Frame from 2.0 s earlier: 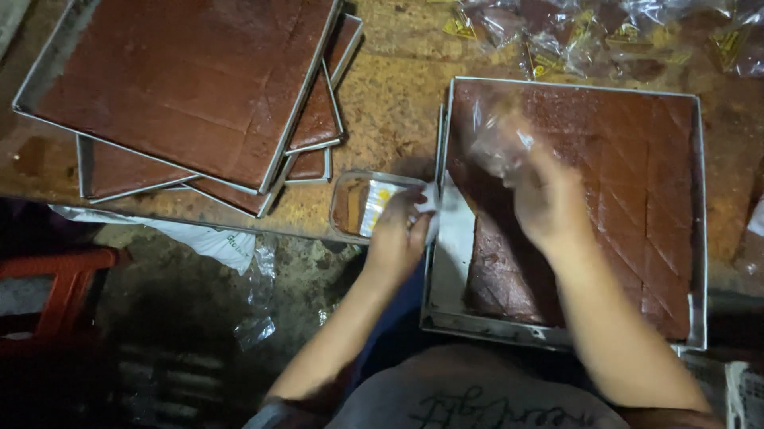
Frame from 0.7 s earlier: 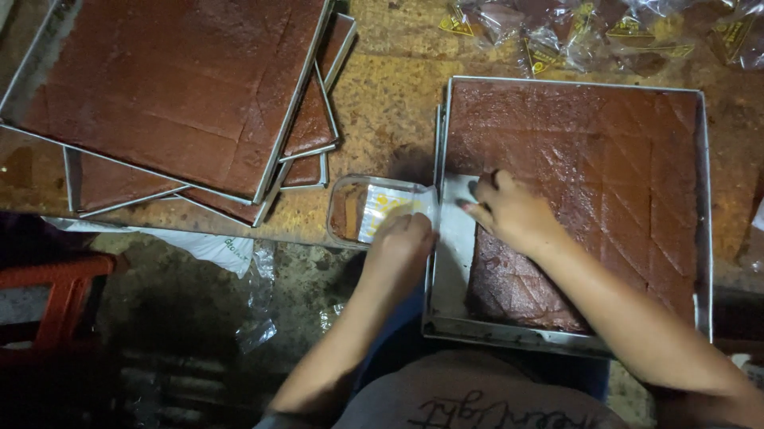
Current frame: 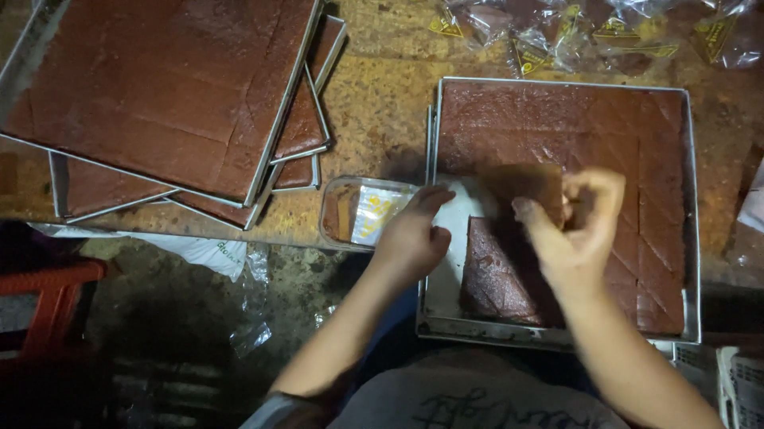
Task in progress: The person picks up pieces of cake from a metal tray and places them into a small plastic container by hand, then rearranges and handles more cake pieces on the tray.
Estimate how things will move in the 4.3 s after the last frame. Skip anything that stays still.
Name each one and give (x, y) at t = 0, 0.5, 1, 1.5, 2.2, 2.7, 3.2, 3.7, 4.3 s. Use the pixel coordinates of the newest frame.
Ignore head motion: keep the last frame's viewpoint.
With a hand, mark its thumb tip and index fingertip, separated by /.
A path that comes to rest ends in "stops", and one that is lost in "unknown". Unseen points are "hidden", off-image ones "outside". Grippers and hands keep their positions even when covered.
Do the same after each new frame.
brown cake slice: hidden hidden (513, 192) (461, 213) hidden hidden hidden hidden hidden
brown cake slice: (483, 236) (483, 236) (483, 236) (483, 238) (482, 239) (519, 227) (560, 187) (487, 236) hidden
brown cake slice: hidden hidden hidden hidden hidden (535, 238) (543, 222) (543, 222) (537, 239)
left hand: (439, 230)/(454, 192) (444, 238)/(452, 222) (420, 241)/(418, 237) (413, 231)/(431, 208) (418, 249)/(420, 238) (405, 228)/(416, 217) (407, 247)/(416, 205) (483, 277)/(495, 258) (404, 223)/(403, 218)
right hand: (517, 204)/(558, 172) (530, 190)/(517, 163) (495, 191)/(506, 164) (462, 222)/(454, 203) (473, 225)/(492, 212) (537, 239)/(555, 234) (573, 205)/(580, 200) (506, 269)/(497, 265) (543, 255)/(540, 219)

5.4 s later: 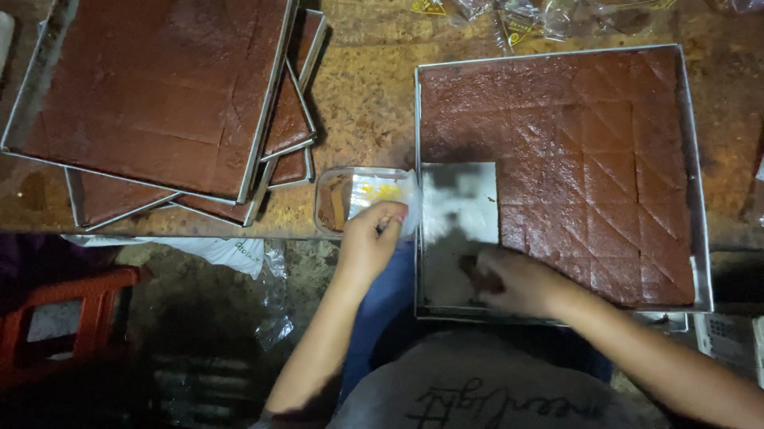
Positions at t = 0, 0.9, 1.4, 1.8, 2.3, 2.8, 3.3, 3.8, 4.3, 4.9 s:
brown cake slice: hidden (485, 269) (468, 227) (475, 235) hidden hidden hidden hidden hidden hidden
brown cake slice: hidden hidden hidden (520, 292) (514, 280) (466, 209) hidden hidden hidden hidden
brown cake slice: hidden hidden hidden hidden hidden hidden (530, 272) (530, 272) (477, 287) (486, 211)
brown cake slice: hidden hidden hidden hidden hidden hidden (575, 283) (575, 286) (551, 289) (518, 293)
left hand: (405, 217)/(407, 211) (412, 228)/(411, 218) (413, 224)/(430, 201) (463, 249)/(474, 237) (402, 219)/(400, 215) (456, 232)/(468, 200) (449, 296)/(444, 300) (450, 306)/(440, 312) (413, 252)/(407, 257) (401, 218)/(397, 211)
right hand: (481, 300)/(477, 270) (484, 249)/(491, 232) (481, 245)/(478, 226) (495, 253)/(493, 235) (508, 319)/(503, 301) (482, 243)/(478, 221) (601, 229)/(590, 207) (574, 298)/(566, 271) (477, 305)/(467, 275) (503, 215)/(495, 185)

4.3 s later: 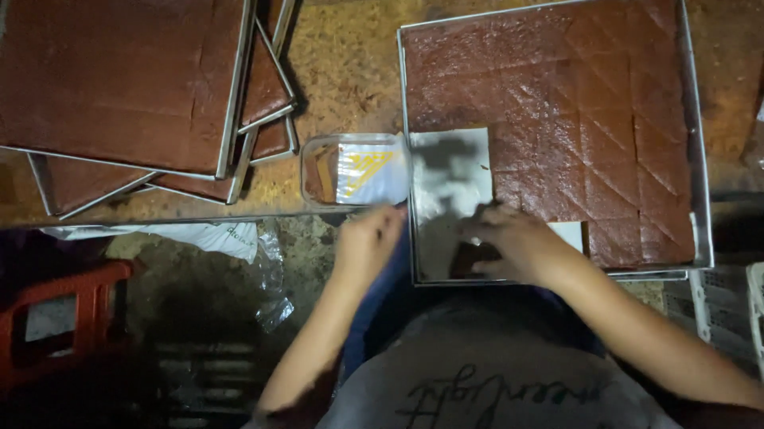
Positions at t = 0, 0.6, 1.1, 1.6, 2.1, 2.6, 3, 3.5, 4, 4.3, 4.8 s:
brown cake slice: (475, 250) (481, 168) (459, 170) hidden hidden hidden hidden hidden hidden hidden hidden
brown cake slice: (551, 245) (518, 250) (518, 250) (513, 238) (545, 158) (447, 178) hidden hidden hidden hidden hidden
brown cake slice: hidden hidden hidden hidden (536, 188) (536, 188) (528, 191) (438, 167) hidden hidden hidden
brown cake slice: hidden hidden hidden hidden hidden hidden hidden hidden (437, 183) (434, 187) (488, 163)
left hand: (407, 219)/(401, 224) (393, 184)/(388, 178) (462, 222)/(473, 212) (415, 184)/(407, 185) (407, 181)/(410, 173) (481, 197)/(479, 184) (398, 185)/(397, 191) (423, 179)/(431, 146) (382, 169)/(386, 169) (361, 167)/(358, 168) (365, 177)/(374, 182)
right hand: (476, 269)/(464, 239) (499, 172)/(489, 141) (470, 184)/(469, 161) (504, 259)/(533, 230) (558, 174)/(561, 142) (486, 213)/(483, 218) (544, 195)/(538, 134) (459, 192)/(436, 169) (468, 184)/(469, 165) (439, 182)/(448, 169) (503, 175)/(500, 146)

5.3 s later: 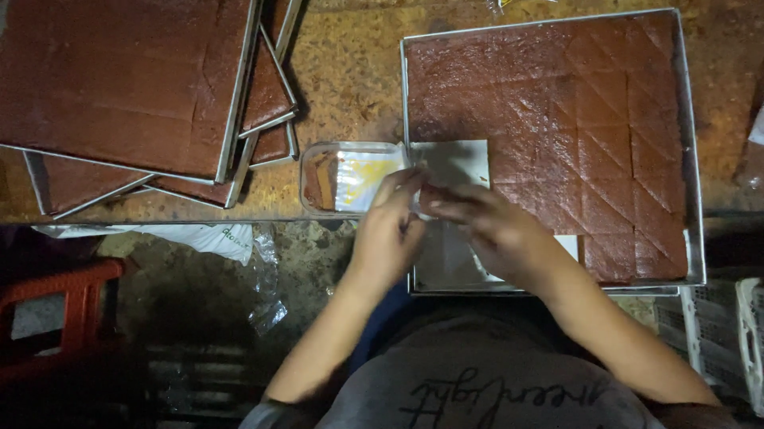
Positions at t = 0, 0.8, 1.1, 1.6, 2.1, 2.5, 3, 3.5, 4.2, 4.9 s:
brown cake slice: (508, 219) (510, 213) (528, 203) (484, 187) (455, 162) (464, 157) (449, 188) (484, 197) hidden hidden
clear plastic wrapper with yellow label: (364, 176) (364, 176) (364, 176) (422, 176) (429, 181) (408, 168) (443, 192) (472, 197) hidden hidden
left hand: (416, 223)/(431, 182) (441, 231)/(437, 195) (447, 193)/(447, 188) (423, 195)/(436, 177) (418, 223)/(429, 166) (406, 207)/(417, 155) (434, 211)/(440, 168) (435, 214)/(443, 192) (413, 199)/(424, 178) (404, 203)/(402, 197)
right hand: (457, 215)/(441, 200) (524, 226)/(495, 216) (543, 226)/(537, 189) (508, 224)/(507, 199) (455, 184)/(442, 176) (486, 163)/(487, 150) (466, 223)/(465, 194) (513, 187)/(498, 172) (538, 198)/(538, 153) (521, 183)/(513, 115)

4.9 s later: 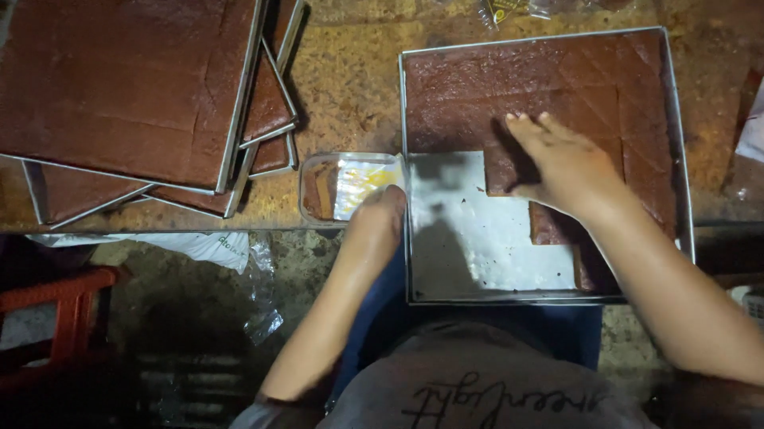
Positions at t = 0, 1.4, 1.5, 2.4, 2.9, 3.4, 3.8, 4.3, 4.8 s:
metal tray of scored cake: (544, 167) (544, 167) (544, 167) (544, 167) (544, 167) (540, 169) (548, 182) stops
brown cake slice: (504, 170) (440, 196) (448, 208) hidden hidden hidden hidden hidden hidden
brown cake slice: hidden hidden hidden (441, 189) (491, 230) hidden hidden hidden hidden
brown cake slice: hidden hidden hidden (551, 169) (551, 169) (547, 165) (499, 196) (462, 231) (439, 231)
left hand: (401, 212)/(399, 206) (474, 254)/(492, 235) (461, 247)/(476, 225) (419, 207)/(432, 170) (480, 254)/(501, 225) (485, 284)/(494, 247) (452, 244)/(457, 232) (394, 204)/(393, 202) (379, 215)/(393, 186)
right hand: (516, 192)/(508, 126) (461, 236)/(449, 241) (491, 233)/(481, 230) (467, 215)/(449, 196) (503, 237)/(499, 244) (526, 186)/(553, 152) (490, 219)/(511, 180) (455, 259)/(456, 229) (433, 265)/(426, 210)

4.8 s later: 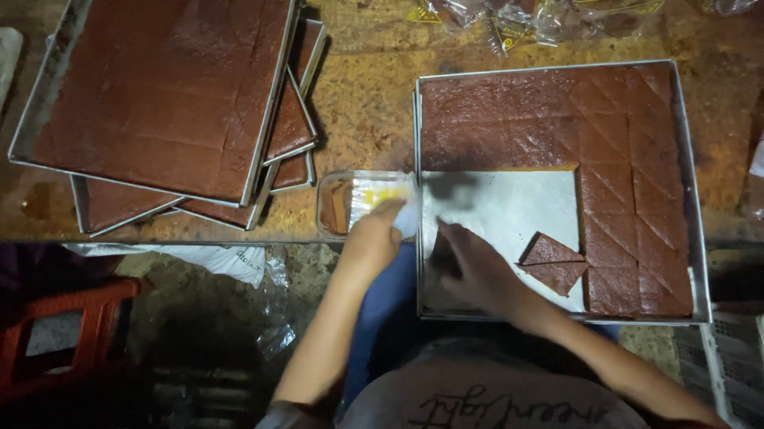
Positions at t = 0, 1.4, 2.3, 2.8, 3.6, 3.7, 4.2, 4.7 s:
brown cake slice: (442, 268) (442, 268) (447, 245) (460, 231) hidden hidden hidden hidden
brown cake slice: (549, 249) (549, 249) (549, 249) (549, 249) (552, 245) (552, 242) (542, 211) (484, 228)
left hand: (391, 228)/(405, 201) (420, 217)/(414, 210) (408, 222)/(409, 193) (455, 248)/(467, 221) (412, 219)/(411, 221) (413, 217)/(408, 214) (404, 227)/(423, 197) (457, 246)/(477, 223)
right hand: (443, 278)/(437, 224) (448, 264)/(448, 227) (428, 221)/(438, 232) (473, 247)/(463, 233) (528, 259)/(537, 207) (525, 290)/(533, 230) (537, 226)/(546, 217) (502, 220)/(483, 225)

